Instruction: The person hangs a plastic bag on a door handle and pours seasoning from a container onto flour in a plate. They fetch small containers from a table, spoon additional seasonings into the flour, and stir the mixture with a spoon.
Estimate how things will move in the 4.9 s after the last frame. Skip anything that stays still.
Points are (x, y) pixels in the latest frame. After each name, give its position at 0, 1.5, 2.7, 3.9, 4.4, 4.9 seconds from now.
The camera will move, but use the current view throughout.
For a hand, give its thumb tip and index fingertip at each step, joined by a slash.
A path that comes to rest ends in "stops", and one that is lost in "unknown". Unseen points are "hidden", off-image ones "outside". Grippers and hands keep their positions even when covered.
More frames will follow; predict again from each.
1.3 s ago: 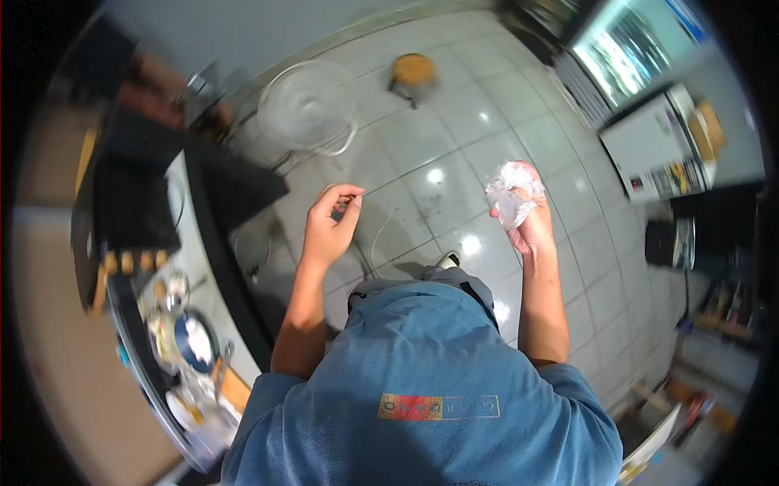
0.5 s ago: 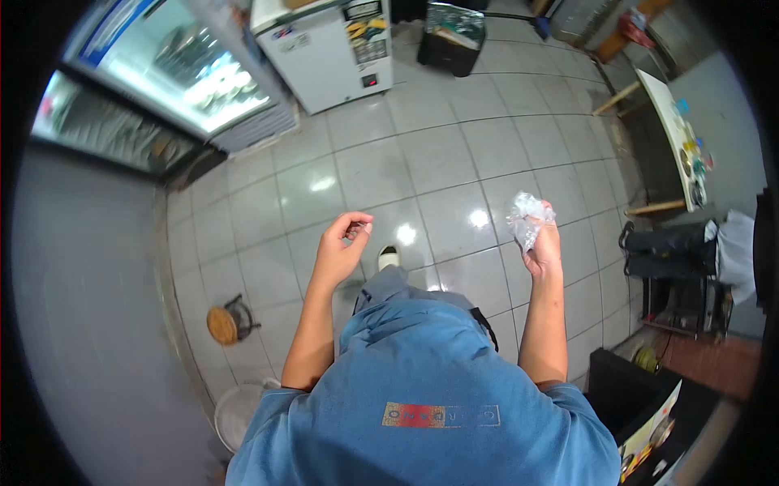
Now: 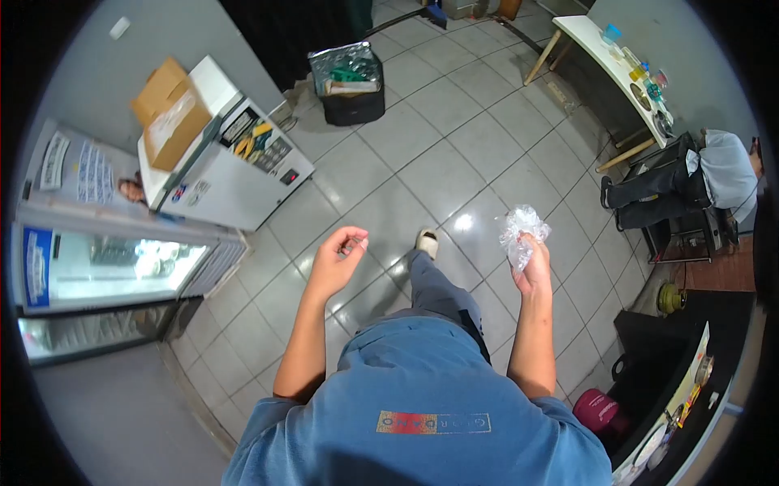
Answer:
crumpled clear plastic bag: (522, 233) outside outside hidden hidden hidden
left hand: (365, 245)/(366, 236) outside outside outside outside outside
right hand: (520, 234)/(518, 221) outside outside outside outside outside

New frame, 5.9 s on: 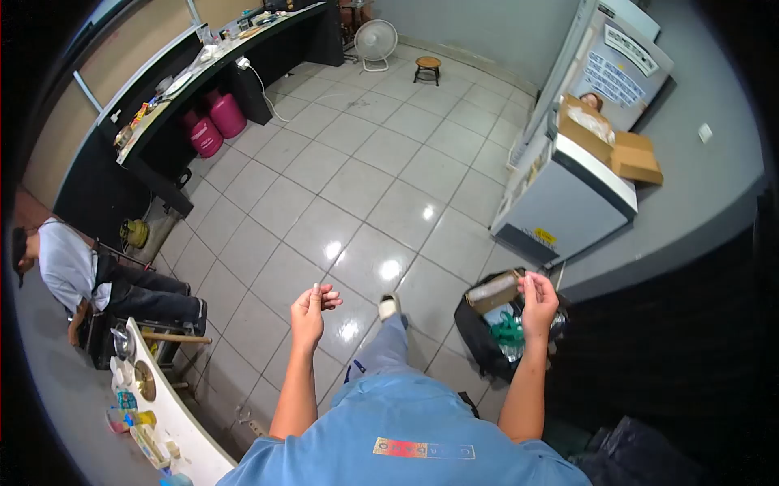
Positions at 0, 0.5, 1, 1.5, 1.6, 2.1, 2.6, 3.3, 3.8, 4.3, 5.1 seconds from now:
left hand: (321, 285)/(332, 289) (326, 82)/(335, 89) (322, 42)/(321, 44) (298, 20)/(299, 23) (302, 14)/(302, 16) (282, 9)/(284, 10) (270, 14)/(271, 16) (256, 15)/(256, 16) (256, 10)/(254, 11) (244, 16)/(246, 17) (225, 33)/(226, 34)
right hand: (529, 279)/(527, 274) (468, 112)/(469, 113) (412, 29)/(411, 32) (376, 11)/(377, 13) (369, 5)/(369, 8) (330, 2)/(331, 3) (302, 0)/(303, 1) (286, 2)/(287, 2) outside (261, 3)/(261, 4) (215, 23)/(217, 24)

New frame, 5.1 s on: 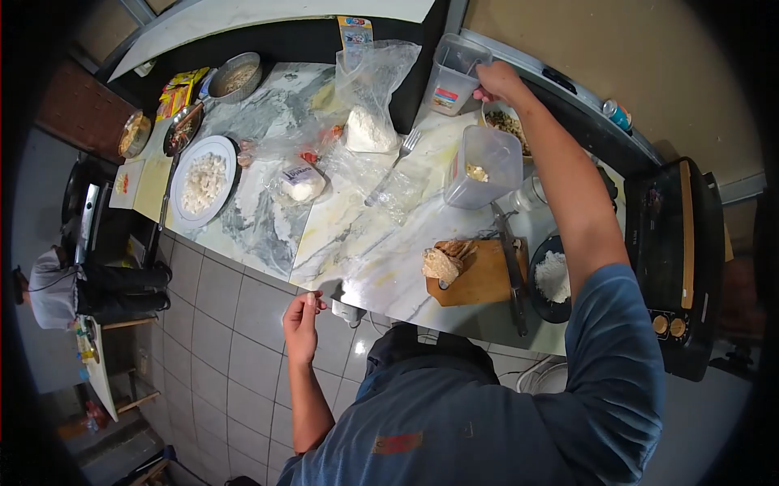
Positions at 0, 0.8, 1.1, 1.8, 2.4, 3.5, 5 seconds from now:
clear plastic container of orange seasoning: (456, 75) (635, 189) (609, 241) (542, 251) (548, 252) (555, 253) (554, 249)
left hand: (312, 297)/(321, 298) (565, 269)/(563, 261) (633, 278)/(610, 236) (573, 298)/(611, 261) (579, 286)/(615, 258) (586, 284)/(622, 260) (584, 280)/(623, 258)
right hand: (474, 66)/(475, 83) (689, 242)/(685, 246) (672, 287)/(665, 293) (660, 281)/(643, 276) (654, 292)/(638, 289) (638, 303)/(635, 298) (635, 305)/(631, 300)

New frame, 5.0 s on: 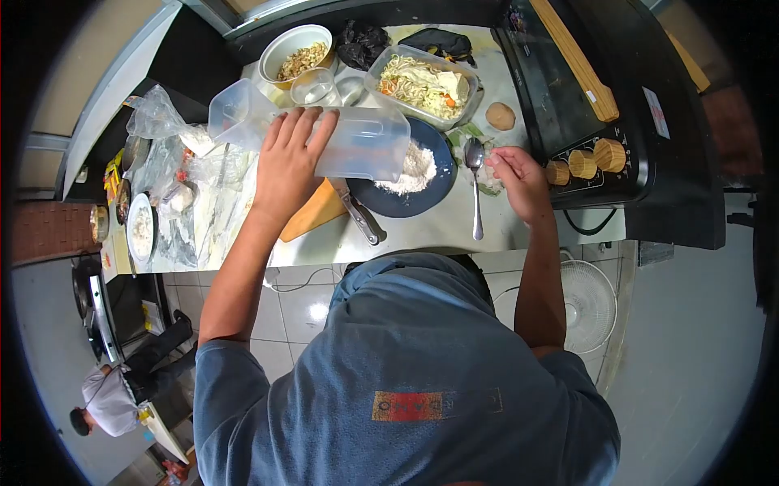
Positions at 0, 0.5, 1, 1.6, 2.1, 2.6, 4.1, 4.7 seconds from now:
clear plastic container of orange seasoning: (358, 143) (359, 139) (351, 150) (367, 151) (367, 144) (350, 152) (361, 162) (354, 160)
left hand: (315, 165)/(335, 112) (319, 162)/(335, 110) (314, 172)/(327, 120) (335, 175)/(345, 119) (331, 169)/(342, 113) (322, 184)/(315, 132) (319, 176)/(341, 132) (322, 180)/(328, 132)

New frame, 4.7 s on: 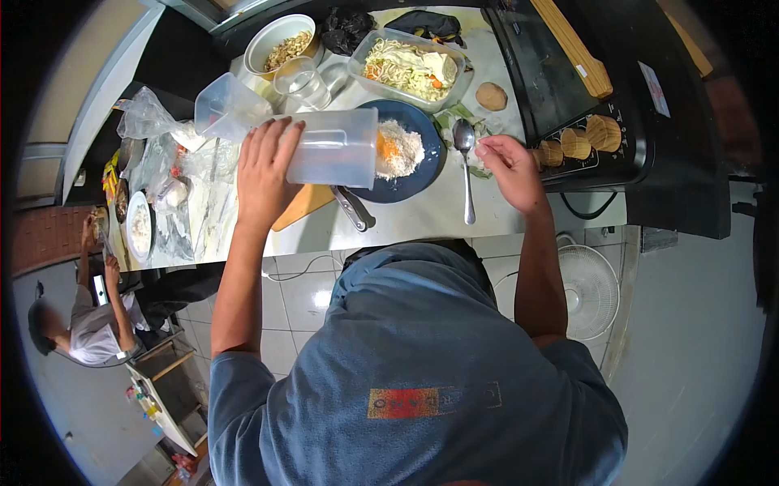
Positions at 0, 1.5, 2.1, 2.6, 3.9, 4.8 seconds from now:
clear plastic container of orange seasoning: (327, 147) (321, 142) (306, 154) (302, 155) (170, 79) (164, 65)
left hand: (298, 169)/(299, 121) (329, 192)/(280, 151) (329, 201)/(275, 159) (318, 210)/(276, 146) (160, 224)/(166, 224) (177, 163)/(185, 163)
right hand: (481, 149)/(481, 144) (461, 140)/(458, 134) (410, 111)/(409, 107) (321, 107)/(340, 120) (194, 46)/(201, 51) (302, 58)/(310, 61)

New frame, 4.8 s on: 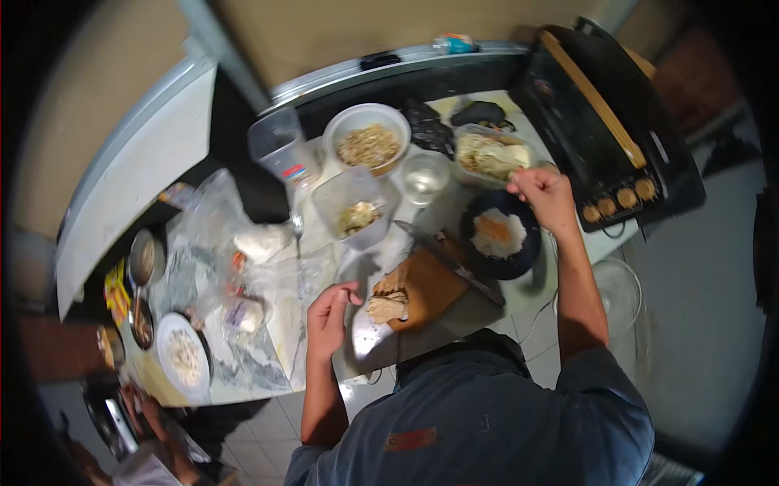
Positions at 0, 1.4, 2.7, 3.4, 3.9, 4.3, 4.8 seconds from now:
left hand: (342, 290)/(353, 288) outside outside unknown
right hand: (518, 176)/(511, 177) outside outside outside unknown

